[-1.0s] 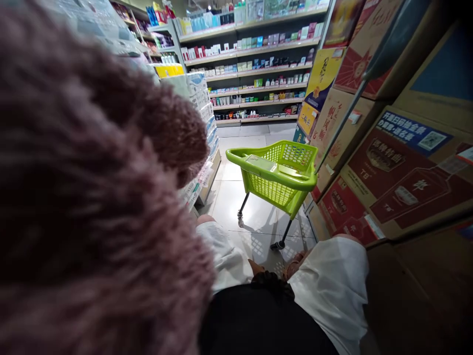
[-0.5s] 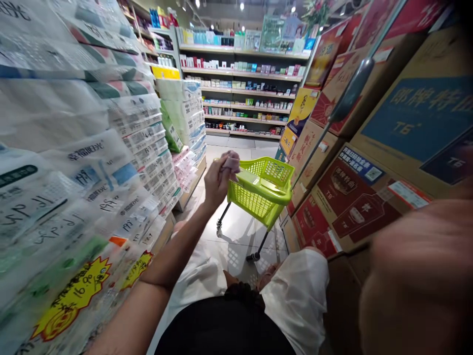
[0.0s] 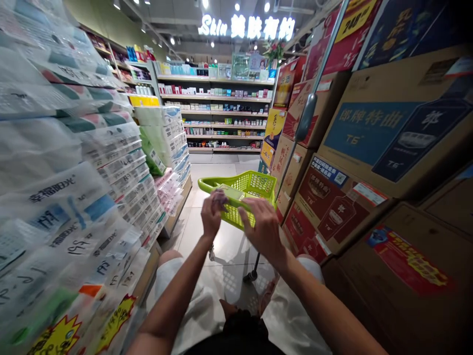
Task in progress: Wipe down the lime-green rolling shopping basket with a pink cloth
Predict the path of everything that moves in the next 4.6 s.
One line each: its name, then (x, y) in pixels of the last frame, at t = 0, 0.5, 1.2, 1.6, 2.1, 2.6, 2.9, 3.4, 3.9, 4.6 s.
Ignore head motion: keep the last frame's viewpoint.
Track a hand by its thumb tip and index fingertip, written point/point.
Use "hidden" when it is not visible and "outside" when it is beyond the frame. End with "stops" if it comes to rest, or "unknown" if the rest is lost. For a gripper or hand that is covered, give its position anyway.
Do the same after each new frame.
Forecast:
pink cloth: (218, 184) (218, 182) (233, 190) (239, 194) (222, 198) (215, 194) (204, 192) (201, 199) (209, 198) (211, 192)
lime-green rolling shopping basket: (245, 203) (243, 200) (243, 199) (244, 200) (242, 197) (240, 200) (239, 199) stops
right hand: (233, 215)/(233, 209) (262, 202)/(256, 209) (267, 200)/(260, 203) (268, 200)/(260, 203) (268, 198)/(260, 202) (271, 194)/(264, 200) (273, 191)/(267, 197) (271, 191)/(265, 196) stops

